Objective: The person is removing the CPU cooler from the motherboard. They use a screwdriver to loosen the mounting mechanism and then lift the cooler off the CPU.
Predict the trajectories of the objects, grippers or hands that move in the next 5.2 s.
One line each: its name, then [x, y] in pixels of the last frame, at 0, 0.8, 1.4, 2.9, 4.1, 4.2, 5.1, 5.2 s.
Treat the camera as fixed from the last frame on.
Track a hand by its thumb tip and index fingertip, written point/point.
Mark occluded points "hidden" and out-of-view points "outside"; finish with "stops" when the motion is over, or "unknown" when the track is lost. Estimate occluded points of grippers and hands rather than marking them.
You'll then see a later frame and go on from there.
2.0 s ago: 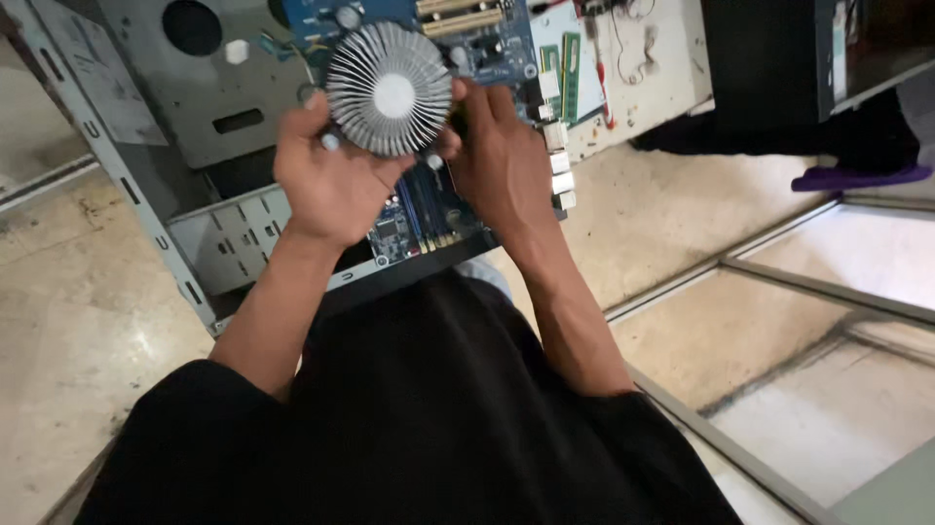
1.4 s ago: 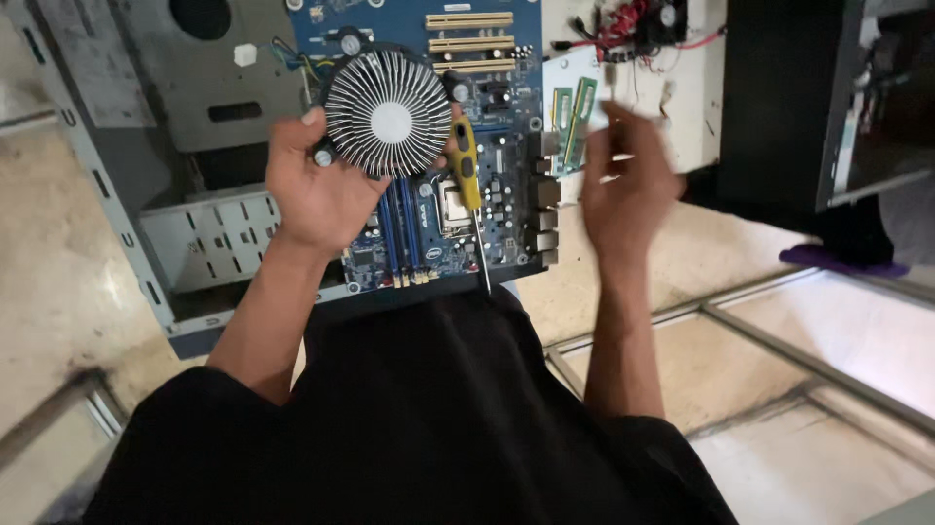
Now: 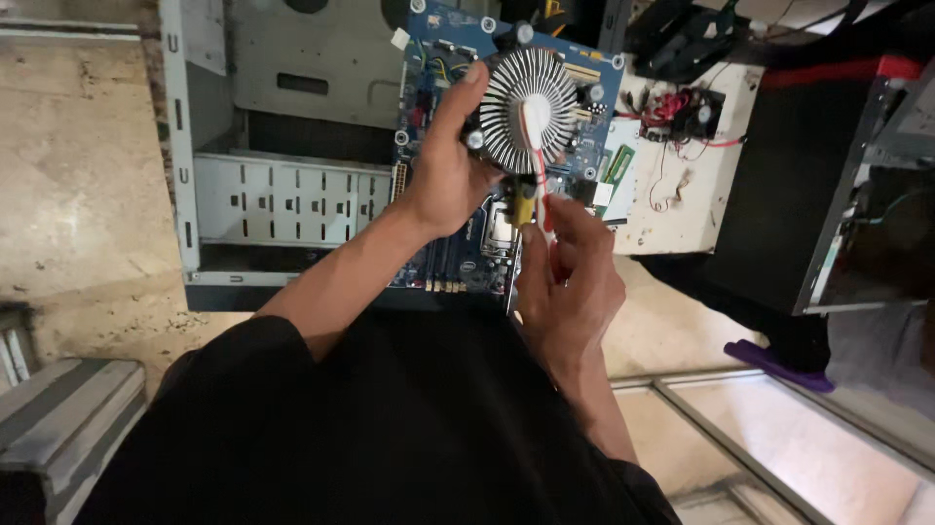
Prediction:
round finned CPU cooler with fan: [527, 111] [557, 160] [549, 168] [529, 214] [483, 225] [488, 222] [493, 203] [495, 203]
red and white toothbrush: [539, 172] [540, 228] [518, 244] [528, 235] [511, 249] [511, 248] [504, 255] [501, 245]
left hand: [473, 93]/[493, 56] [515, 144]/[567, 126] [497, 162]/[530, 108] [492, 198]/[547, 178] [455, 210]/[511, 167] [455, 211]/[513, 169] [460, 189]/[501, 145] [460, 189]/[507, 146]
right hand: [532, 233]/[558, 203] [512, 293]/[543, 265] [486, 305]/[519, 276] [494, 307]/[529, 268] [508, 310]/[518, 289] [505, 304]/[518, 280] [507, 302]/[516, 284] [501, 293]/[509, 274]

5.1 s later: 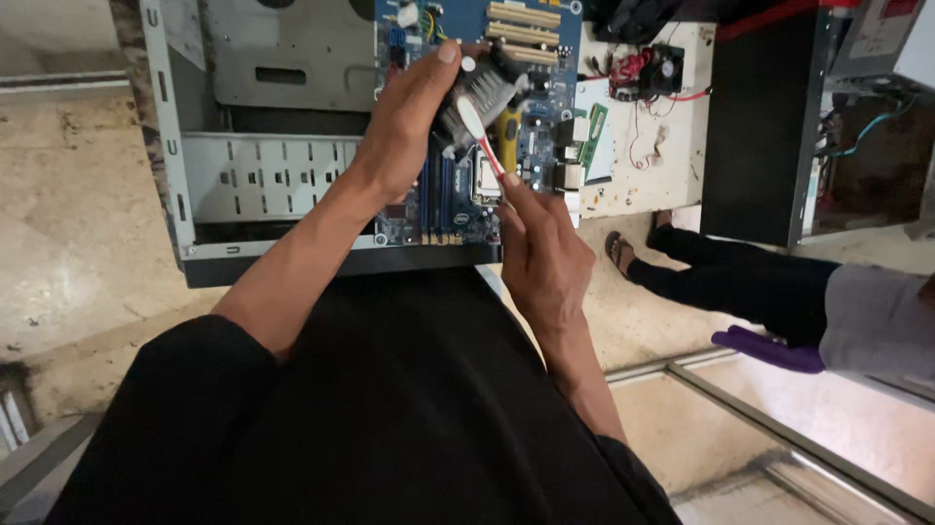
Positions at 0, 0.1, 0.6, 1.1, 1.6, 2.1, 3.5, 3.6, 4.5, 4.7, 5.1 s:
round finned CPU cooler with fan: [478, 99] [479, 92] [466, 91] [459, 101] [428, 76] [423, 71] [473, 127] [483, 143] [450, 85] [449, 72] [417, 39]
red and white toothbrush: [495, 166] [492, 162] [500, 175] [502, 158] [469, 153] [484, 160] [571, 113] [573, 116] [501, 150] [497, 167] [473, 162]
left hand: [443, 77]/[478, 44] [443, 69]/[484, 37] [425, 66]/[473, 41] [416, 70]/[463, 47] [372, 13]/[430, 18] [358, 31]/[447, 11] [412, 93]/[443, 90] [431, 108]/[451, 110] [466, 109]/[448, 39] [456, 101]/[443, 38] [400, 60]/[408, 20]
right hand: [505, 210]/[510, 181] [497, 207]/[502, 177] [513, 214]/[515, 188] [503, 203]/[513, 177] [472, 210]/[479, 165] [478, 226]/[496, 179] [492, 167]/[543, 102] [504, 174]/[540, 130] [488, 219]/[493, 163] [483, 226]/[481, 179] [459, 213]/[452, 199]

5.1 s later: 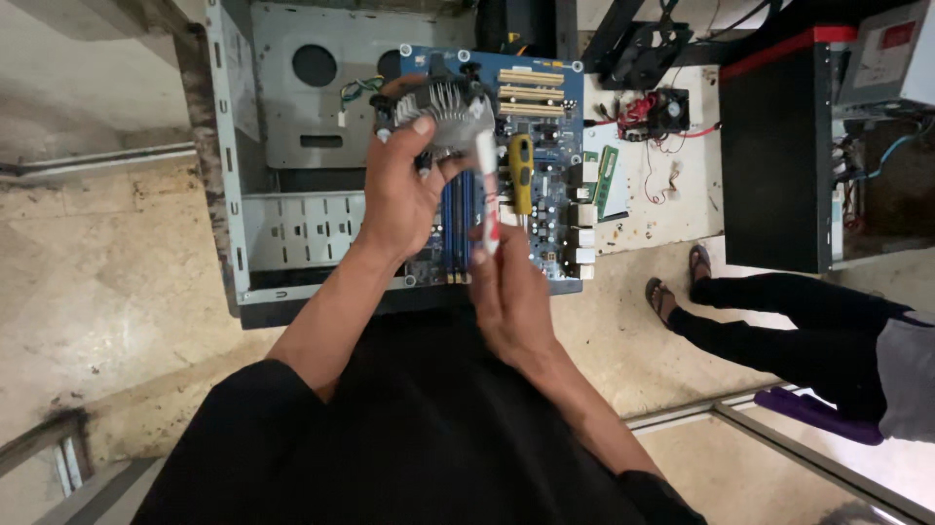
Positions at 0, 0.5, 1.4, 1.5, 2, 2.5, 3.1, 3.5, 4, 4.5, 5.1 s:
round finned CPU cooler with fan: [440, 111] [443, 118] [459, 116] [451, 113] [452, 121] [459, 127] [470, 128] [471, 129] [459, 137] [459, 154] [449, 181]
red and white toothbrush: [491, 209] [510, 181] [499, 181] [476, 202] [505, 192] [506, 194] [516, 191] [487, 200] [505, 176] [515, 206] [516, 197]
left hand: [425, 129]/[431, 97] [421, 125]/[445, 101] [433, 122]/[463, 129] [423, 121]/[460, 120] [412, 127]/[449, 108] [420, 131]/[439, 102] [437, 132]/[470, 117] [434, 132]/[449, 106] [391, 137]/[402, 107] [406, 133]/[421, 108] [405, 139]/[428, 116]
right hand: [480, 253]/[473, 241] [490, 238]/[472, 228] [469, 227]/[469, 232] [454, 244]/[462, 250] [490, 228]/[491, 226] [498, 228]/[506, 227] [504, 225]/[514, 219] [491, 232]/[498, 206] [506, 213]/[512, 208] [533, 237]/[527, 223] [531, 220]/[530, 217]

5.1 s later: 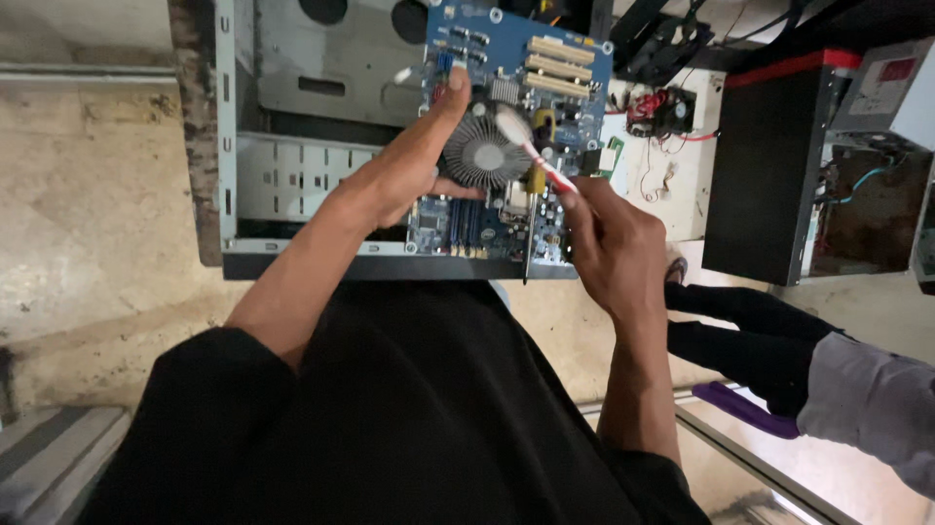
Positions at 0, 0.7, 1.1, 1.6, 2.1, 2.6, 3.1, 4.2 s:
round finned CPU cooler with fan: [486, 147] [494, 156] [495, 114] [505, 100] [503, 106] [499, 112] [507, 106] [498, 83]
red and white toothbrush: [554, 174] [538, 184] [515, 194] [511, 186] [512, 187] [513, 207] [514, 196] [508, 208]
left hand: [459, 91]/[466, 73] [479, 98]/[487, 80] [453, 82]/[456, 53] [457, 76]/[487, 61] [463, 83]/[479, 57] [462, 91]/[466, 70] [452, 87]/[504, 92] [451, 75]/[462, 47]
right hand: [569, 200]/[562, 197] [554, 198]/[553, 201] [528, 215]/[520, 210] [523, 212]/[517, 205] [524, 215]/[512, 227] [525, 229]/[523, 240] [517, 226]/[507, 240] [511, 234]/[500, 253]

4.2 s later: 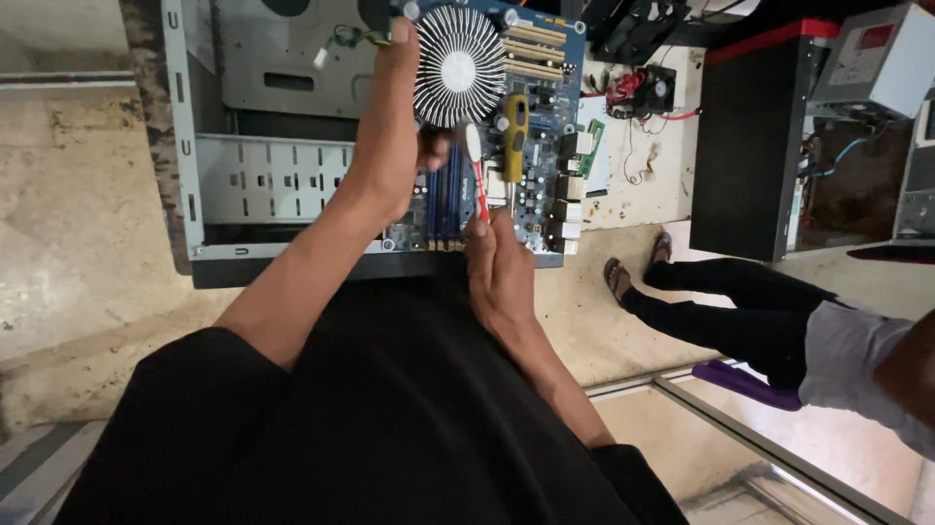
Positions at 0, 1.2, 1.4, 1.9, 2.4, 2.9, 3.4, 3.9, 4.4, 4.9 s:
round finned CPU cooler with fan: [457, 67] [480, 85] [459, 82] [454, 116] [484, 134] [501, 140] [504, 147] [476, 139] [493, 145] [487, 145]
red and white toothbrush: [481, 198] [501, 199] [539, 212] [543, 226] [535, 212] [555, 215] [562, 208] [558, 205] [549, 195] [541, 186]
left hand: [401, 60]/[420, 31] [430, 65]/[480, 71] [413, 58]/[441, 31] [413, 75]/[425, 62] [443, 92]/[496, 120] [462, 99]/[507, 135] [475, 101]/[486, 86] [447, 107]/[447, 79] [472, 118]/[469, 85] [462, 115]/[465, 94]
right hand: [485, 224]/[476, 245] [500, 227]/[485, 241] [539, 238]/[523, 249] [552, 239]/[538, 246] [545, 229]/[528, 234] [563, 229]/[547, 246] [573, 219]/[554, 241] [568, 220]/[553, 242] [560, 214]/[546, 240] [556, 214]/[543, 242]

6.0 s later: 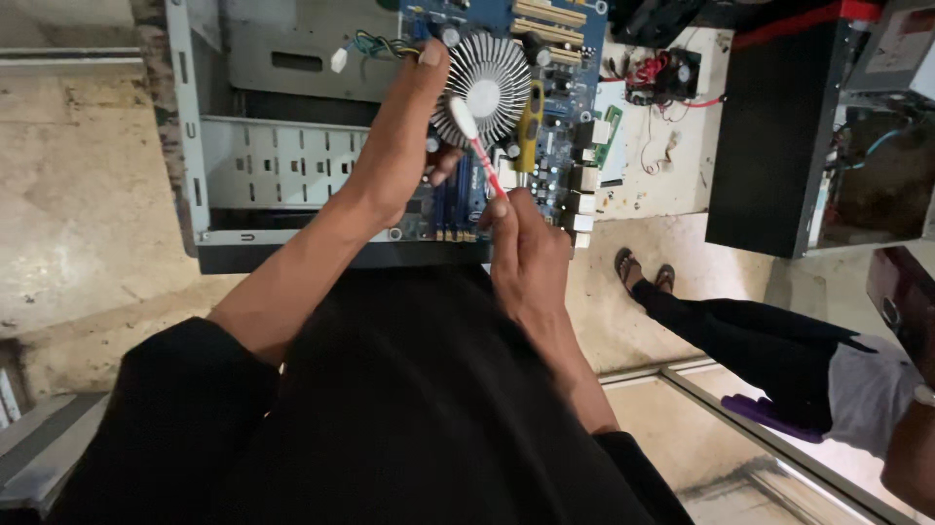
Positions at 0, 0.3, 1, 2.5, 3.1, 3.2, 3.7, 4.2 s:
round finned CPU cooler with fan: [479, 90] [488, 84] [503, 78] [478, 103] [485, 99] [489, 110] [474, 131] [463, 136]
red and white toothbrush: [491, 174] [511, 152] [510, 158] [541, 180] [535, 194] [547, 191] [516, 208] [518, 213]
left hand: [434, 80]/[453, 38] [439, 75]/[462, 41] [451, 97]/[461, 36] [454, 152]/[458, 72] [444, 151]/[452, 70] [454, 153]/[469, 76] [440, 124]/[463, 105] [457, 121]/[427, 164]
right hand: [505, 206]/[488, 229] [517, 192]/[490, 214] [522, 203]/[489, 232] [551, 219]/[527, 236] [543, 218]/[524, 243] [552, 223]/[527, 240] [524, 232]/[513, 253] [527, 237]/[510, 256]

